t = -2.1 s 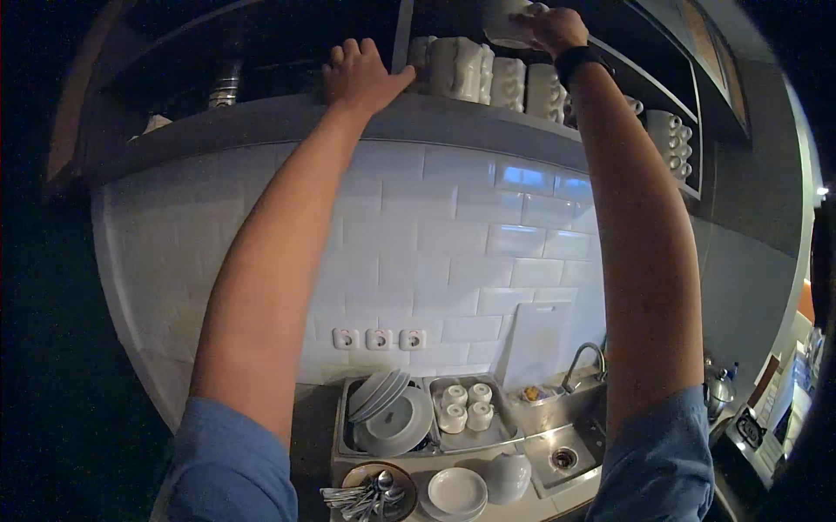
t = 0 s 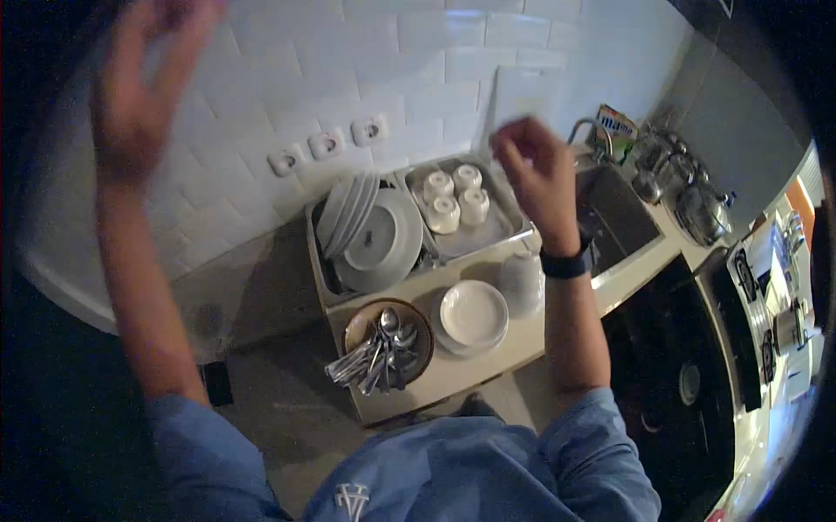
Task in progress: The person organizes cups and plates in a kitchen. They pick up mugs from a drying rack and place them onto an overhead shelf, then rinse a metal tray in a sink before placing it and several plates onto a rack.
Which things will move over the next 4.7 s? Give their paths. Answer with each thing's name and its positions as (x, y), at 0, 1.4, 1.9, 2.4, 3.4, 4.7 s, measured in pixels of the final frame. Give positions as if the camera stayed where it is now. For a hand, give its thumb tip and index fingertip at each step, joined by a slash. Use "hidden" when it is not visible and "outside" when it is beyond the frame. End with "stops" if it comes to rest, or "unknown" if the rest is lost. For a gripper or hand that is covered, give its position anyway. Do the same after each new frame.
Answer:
white mug: (443, 214) (453, 219) (454, 219) (481, 257) (461, 287) (490, 285)
white mug: (474, 206) (474, 206) (474, 206) (474, 206) (473, 225) (494, 231)
left hand: (250, 91)/(257, 62) (426, 364)/(416, 356) (456, 330)/(452, 319) (475, 265)/(445, 263) (479, 303)/(430, 278) (501, 304)/(458, 267)
right hand: (510, 138)/(511, 142) (435, 231)/(436, 198) (448, 224)/(448, 196) (485, 281)/(486, 241) (458, 219)/(468, 188) (504, 225)/(490, 201)

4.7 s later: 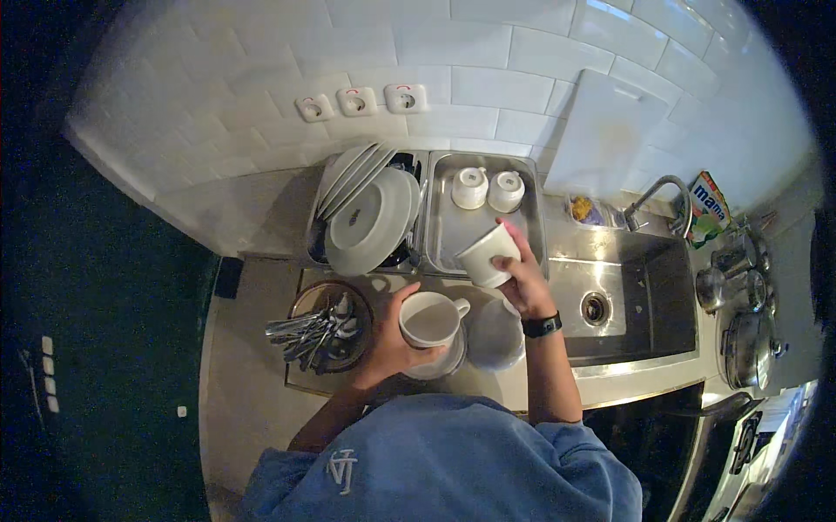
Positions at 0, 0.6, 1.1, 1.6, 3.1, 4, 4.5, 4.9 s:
white mug: (428, 322) (435, 321) (426, 325) (424, 336) (416, 341) (403, 339) (147, 302) hidden
white mug: (489, 257) (445, 271) (422, 289) (413, 304) (410, 310) (368, 317) hidden hidden
left hand: (444, 345)/(417, 282) (449, 338)/(422, 274) (445, 336)/(427, 287) (428, 346)/(416, 288) (413, 354)/(396, 292) (396, 337)/(384, 262) unknown
right hand: (496, 257)/(501, 220) (443, 304)/(478, 242) (424, 337)/(449, 265) (483, 272)/(461, 260) (469, 298)/(449, 289) (451, 320)/(442, 289) unknown

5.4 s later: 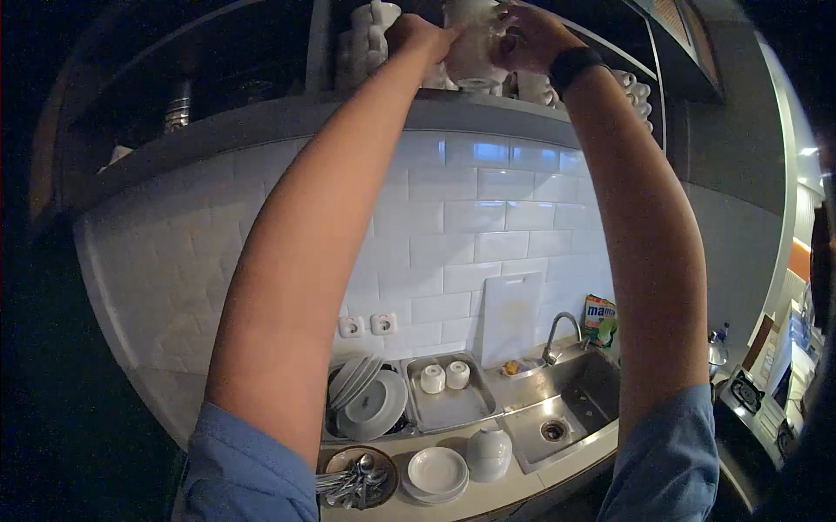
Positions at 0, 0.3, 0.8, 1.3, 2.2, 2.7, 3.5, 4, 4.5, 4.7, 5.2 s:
white mug: (475, 65) (454, 61) (438, 71) (446, 70) (435, 67) (436, 74) hidden hidden hidden hidden hidden
white mug: (473, 17) (449, 22) (434, 37) (438, 36) (430, 34) hidden hidden hidden hidden hidden hidden
white mug: (432, 378) (432, 378) (432, 378) (432, 378) (432, 378) (432, 378) (432, 378) (432, 378) (432, 382) (438, 384) (449, 414)
left hand: (471, 29)/(434, 39) (439, 30)/(405, 31) (441, 61)/(411, 45) (448, 54)/(419, 37) (419, 52)/(420, 40) (416, 85)/(406, 59) (402, 463)/(401, 458) (384, 477)/(379, 476) (375, 466)/(376, 464) (401, 460)/(403, 459) (451, 418)/(452, 425)
right hand: (503, 8)/(494, 15) (449, 8)/(450, 14) (451, 19)/(453, 26) (469, 31)/(467, 34) (442, 58)/(451, 46) (469, 39)/(462, 48) (495, 416)/(491, 417) (422, 370)/(425, 354) (433, 387)/(430, 364) (440, 389)/(441, 365) (446, 428)/(461, 396)

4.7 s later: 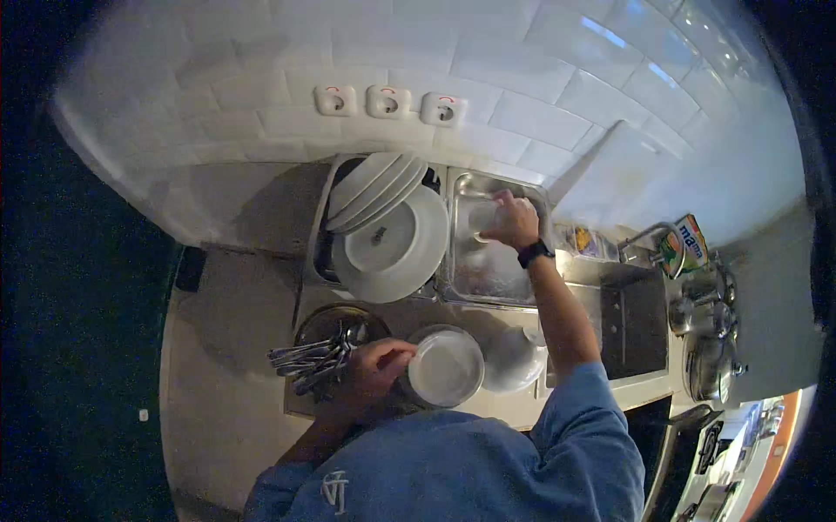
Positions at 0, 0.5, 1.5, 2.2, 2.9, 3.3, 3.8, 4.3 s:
white mug: (489, 224) (500, 292) (441, 331) (468, 343) (481, 360) (492, 384) (495, 431) outside
white mug: (520, 217) (520, 217) (509, 219) (525, 269) (514, 309) (497, 343) (480, 352) (552, 439)
left hand: (406, 351)/(409, 345) (493, 302)/(487, 302) (455, 355)/(427, 310) (472, 353)/(448, 309) (480, 364)/(460, 314) (493, 373)/(470, 311) (479, 387)/(463, 316) (503, 441)/(514, 301)
right hand: (488, 231)/(502, 198) (482, 315)/(522, 278) (503, 214)/(522, 193) (516, 274)/(543, 246) (494, 331)/(542, 302) (473, 365)/(531, 331) (549, 361)/(536, 344) (626, 469)/(616, 419)

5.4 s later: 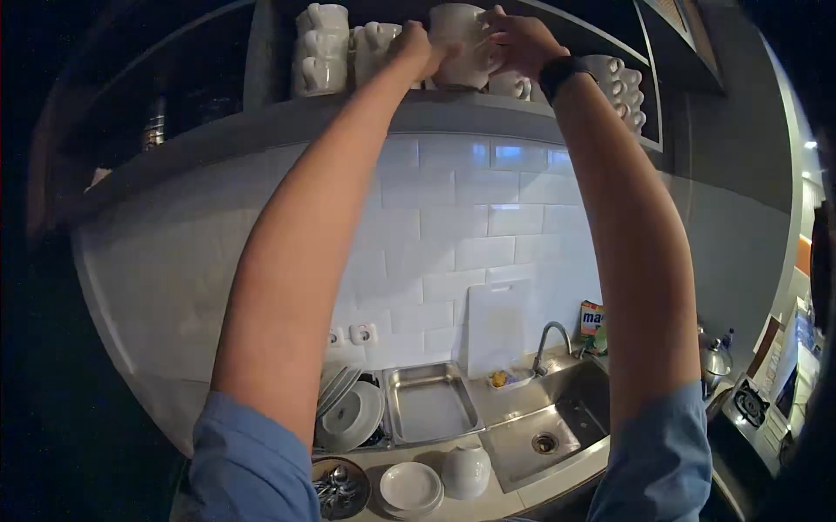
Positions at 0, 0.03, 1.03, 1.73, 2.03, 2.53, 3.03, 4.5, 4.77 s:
white mug: (461, 69) (458, 71) (442, 76) (458, 75) hidden hidden hidden hidden hidden
white mug: (458, 25) (456, 28) (438, 44) (463, 44) hidden hidden hidden hidden hidden
rectangular steel tray: (431, 403) (431, 403) (431, 403) (431, 403) (431, 403) (431, 403) (431, 403) (466, 396) (503, 393)
left hand: (467, 48)/(421, 22) (468, 49)/(424, 24) (436, 64)/(420, 58) (449, 111)/(439, 93) (414, 354)/(411, 335) (370, 509)/(372, 504) outside outside outside/(465, 520)
right hand: (493, 20)/(485, 26) (491, 24)/(486, 29) (450, 23)/(448, 25) (471, 101)/(470, 97) (470, 339)/(465, 334) (501, 454)/(501, 447) (486, 420)/(495, 413) (509, 400)/(508, 402) (551, 401)/(547, 400)

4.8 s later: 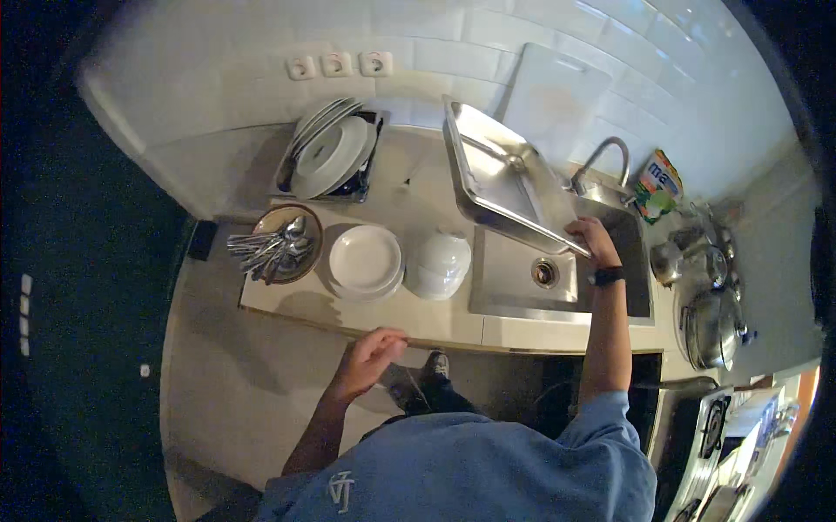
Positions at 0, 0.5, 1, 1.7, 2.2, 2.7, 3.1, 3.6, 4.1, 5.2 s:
rectangular steel tray: (511, 180) (546, 256) (559, 254) (531, 243) (554, 241) (585, 244) (608, 237) (579, 233) (529, 233) (507, 181)
chrome faucet lever: hidden (586, 189) (586, 189) (586, 189) (586, 182) hidden hidden hidden (593, 187) (613, 194)
left hand: (398, 341)/(402, 332) (497, 194)/(480, 188) (538, 193)/(519, 208) (503, 301)/(483, 275) (532, 302)/(509, 274) (523, 310)/(516, 295) (556, 273)/(548, 275) (529, 253)/(528, 256) (510, 261)/(490, 251) (506, 216)/(498, 181)
right hand: (566, 225)/(563, 222) (549, 315)/(544, 306) (573, 297)/(565, 302) (586, 176)/(576, 178) (572, 178)/(567, 179) (624, 252)/(614, 240) (632, 252)/(626, 233) (614, 239)/(605, 224) (577, 189)/(568, 175) (658, 286)/(644, 281)

